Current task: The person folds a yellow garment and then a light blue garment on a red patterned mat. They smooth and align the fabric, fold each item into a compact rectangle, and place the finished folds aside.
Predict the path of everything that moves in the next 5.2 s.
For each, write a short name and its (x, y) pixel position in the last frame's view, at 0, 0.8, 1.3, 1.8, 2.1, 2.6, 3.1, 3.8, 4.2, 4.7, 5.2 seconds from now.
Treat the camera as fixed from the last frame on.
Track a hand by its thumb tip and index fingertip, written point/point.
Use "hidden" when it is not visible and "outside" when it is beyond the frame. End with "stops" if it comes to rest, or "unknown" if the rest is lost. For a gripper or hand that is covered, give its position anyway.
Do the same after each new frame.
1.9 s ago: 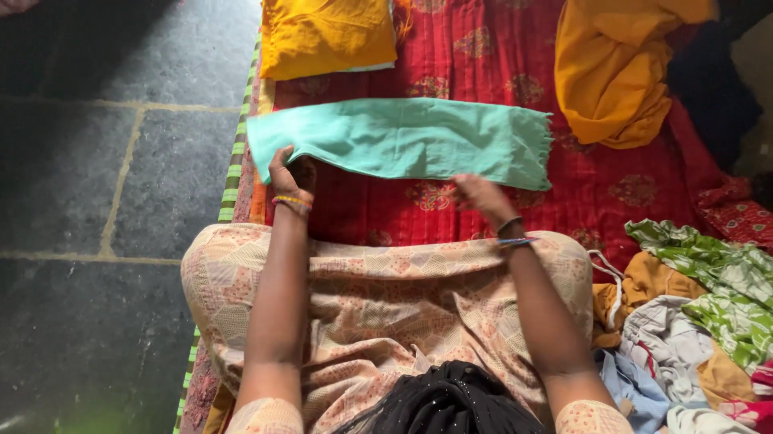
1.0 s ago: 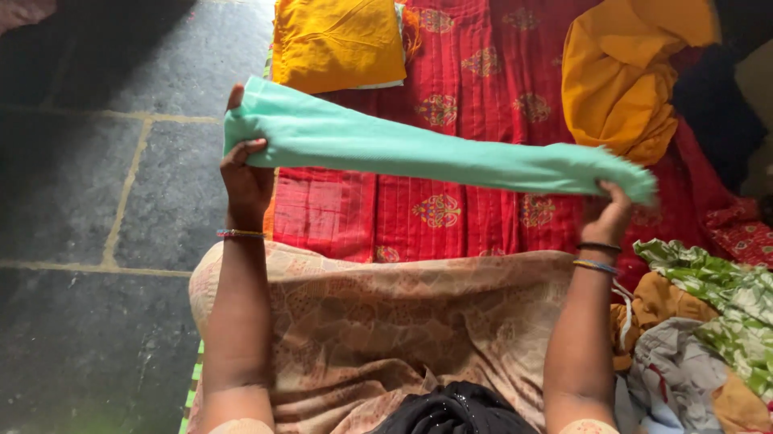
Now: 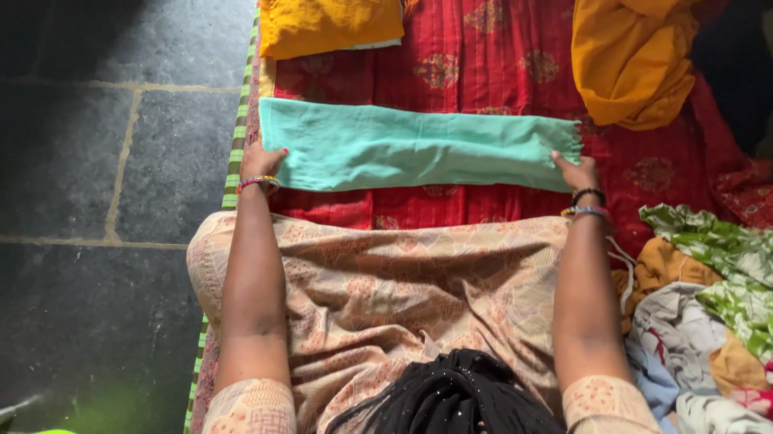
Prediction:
mint green fringed cloth: (419, 149) (432, 172) (428, 174) (450, 73) (442, 128) (442, 140) (432, 152) (431, 146) (434, 148) (431, 157) (427, 160)
left hand: (287, 148)/(272, 146) (308, 163)/(314, 118) (300, 153)/(304, 129) (283, 92)/(296, 79) (295, 140)/(314, 139) (304, 174)/(306, 154) (321, 203)/(299, 138) (323, 211)/(298, 135) (328, 212)/(299, 135) (466, 166)/(461, 132) (411, 161)/(407, 126)
right hand: (554, 152)/(570, 156) (553, 158)/(564, 123) (552, 158)/(546, 149) (606, 121)/(613, 117) (587, 161)/(580, 148) (602, 159)/(601, 154) (332, 168)/(333, 144) (389, 147)/(397, 115) (521, 134)/(550, 105) (471, 142)/(488, 105) (470, 141)/(491, 107)

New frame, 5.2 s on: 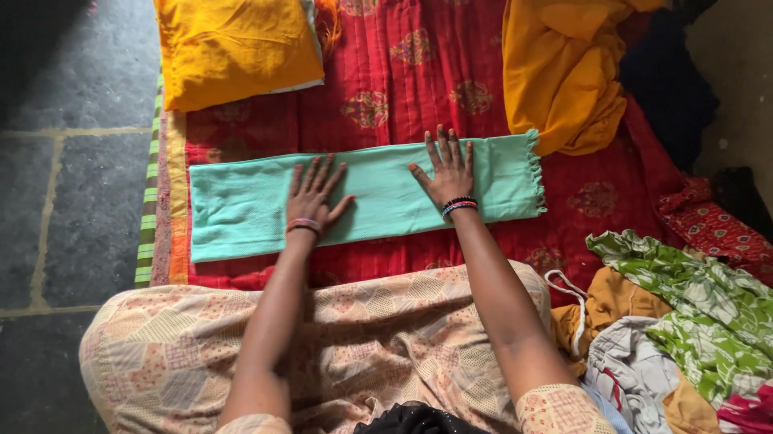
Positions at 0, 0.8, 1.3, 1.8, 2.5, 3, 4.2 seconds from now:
mint green fringed cloth: (367, 194) (367, 188) (366, 188) (371, 187) (369, 187) (368, 176) (389, 183)
left hand: (351, 197)/(341, 161) (260, 225)/(219, 175) (263, 231)/(220, 176) (268, 236)/(223, 176) (265, 233)/(220, 173) (260, 204)/(228, 155) (268, 201)/(257, 181)
right hand: (411, 169)/(429, 132) (368, 188)/(379, 152) (374, 181)/(386, 147) (455, 152)/(487, 129) (475, 147)/(508, 129) (521, 143)/(529, 152) (550, 173)/(543, 161)

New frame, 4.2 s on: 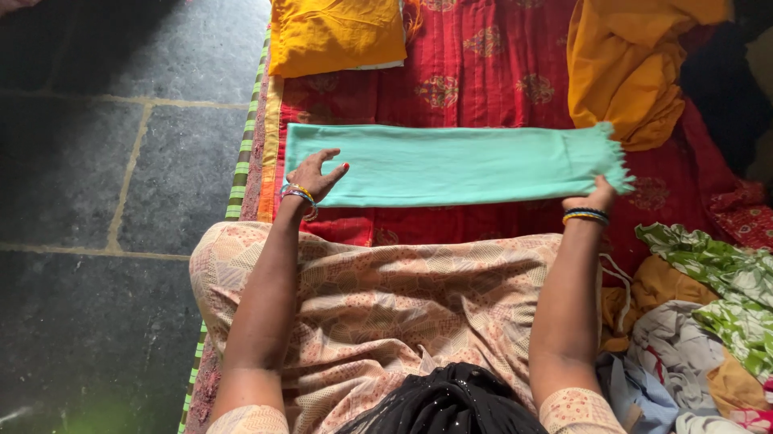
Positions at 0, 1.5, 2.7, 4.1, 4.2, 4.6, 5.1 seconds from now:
mint green fringed cloth: (453, 165) (387, 168) (384, 172) (418, 168) (413, 168) (405, 170) (404, 167)
left hand: (349, 167)/(337, 151) (379, 179)/(377, 152) (341, 194)/(335, 155) (373, 190)/(373, 149) (367, 184)/(364, 142) (350, 192)/(348, 151) (365, 167)/(350, 132)
right hand: (605, 171)/(597, 161) (432, 167)/(439, 142) (439, 178)/(450, 158) (466, 171)/(477, 146) (458, 170)/(470, 143) (435, 181)/(446, 153) (391, 210)/(379, 209)

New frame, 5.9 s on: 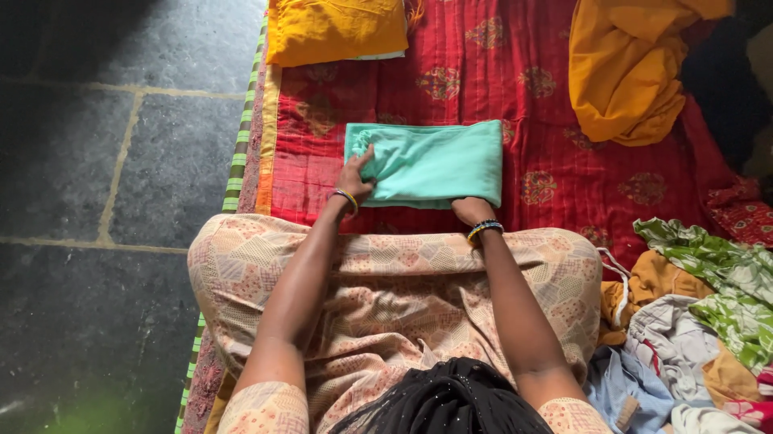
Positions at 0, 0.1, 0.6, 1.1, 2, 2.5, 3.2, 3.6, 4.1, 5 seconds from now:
mint green fringed cloth: (424, 163) (424, 163) (432, 163) (432, 164) (429, 165) (427, 164) (378, 162) stops
left hand: (373, 183)/(372, 145) (372, 184)/(372, 144) (400, 175)/(393, 135) (407, 189)/(400, 150) (365, 170)/(337, 159) (358, 171)/(345, 146) (377, 175)/(348, 163) (384, 180)/(346, 164) (380, 171)/(342, 171) (377, 179)/(369, 143)
right hand: (455, 200)/(460, 199) (456, 201)/(462, 193) (493, 174)/(491, 170) (517, 181)/(507, 176) (447, 181)/(442, 181) (447, 180)/(443, 182) (429, 183)/(419, 182) (423, 183)/(414, 179) (432, 175)/(416, 174) (431, 179)/(433, 170)

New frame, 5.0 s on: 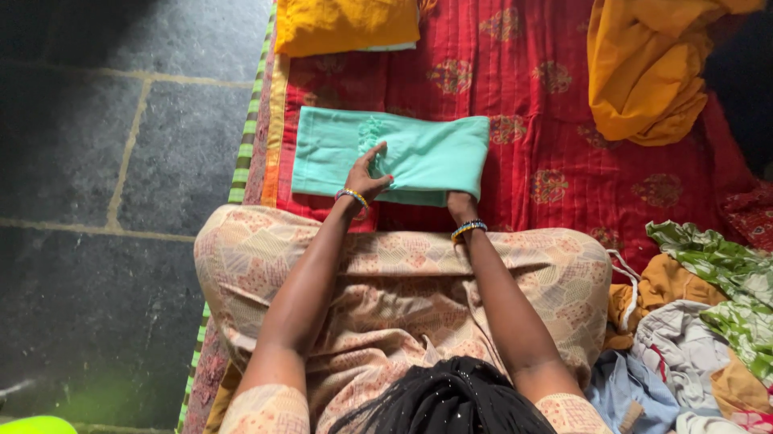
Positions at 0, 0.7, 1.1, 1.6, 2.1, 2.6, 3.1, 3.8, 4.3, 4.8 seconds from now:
left hand: (392, 178)/(386, 139) (394, 187)/(384, 149) (397, 168)/(387, 148) (380, 165)/(375, 125) (391, 175)/(385, 133) (406, 170)/(395, 136) (446, 225)/(456, 198) (447, 237)/(445, 216) (443, 235)/(452, 213) (431, 199)/(420, 164)
right hand: (448, 177)/(450, 168) (456, 195)/(456, 200) (453, 207)/(456, 208) (449, 207)/(456, 213) (461, 190)/(455, 192) (480, 205)/(480, 199) (416, 190)/(414, 168) (412, 145)/(419, 119) (437, 148)/(456, 120) (478, 168)/(513, 159)

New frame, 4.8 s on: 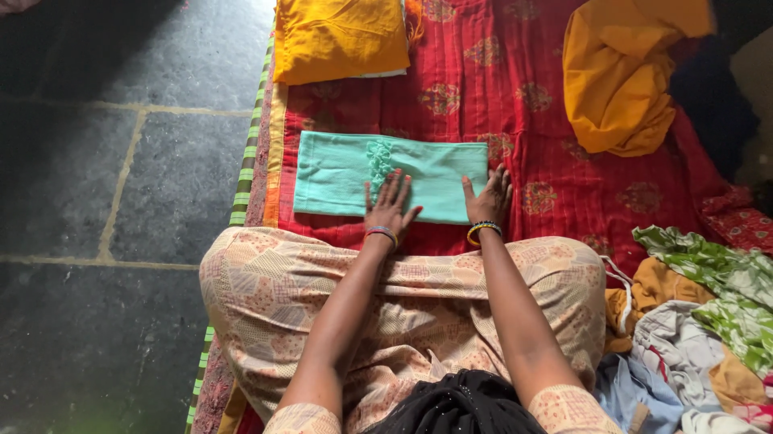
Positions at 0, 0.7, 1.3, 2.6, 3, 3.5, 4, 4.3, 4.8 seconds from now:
mint green fringed cloth: (391, 177) (450, 190) (402, 181) (399, 182) stops
left hand: (421, 207)/(408, 176) (439, 221)/(444, 202) (388, 187)/(378, 167) (403, 203)/(416, 172) (409, 214)/(406, 184) (410, 215)/(398, 187) (419, 203)/(414, 179) (428, 185)/(417, 159) (384, 178)/(372, 150)
right hand: (463, 178)/(494, 168) (528, 170)/(552, 159) (408, 193)/(414, 170) (422, 193)/(426, 173) (411, 192)/(421, 165) (407, 171)/(418, 147) (415, 198)/(423, 170) (417, 208)/(426, 177) (413, 202)/(425, 174)

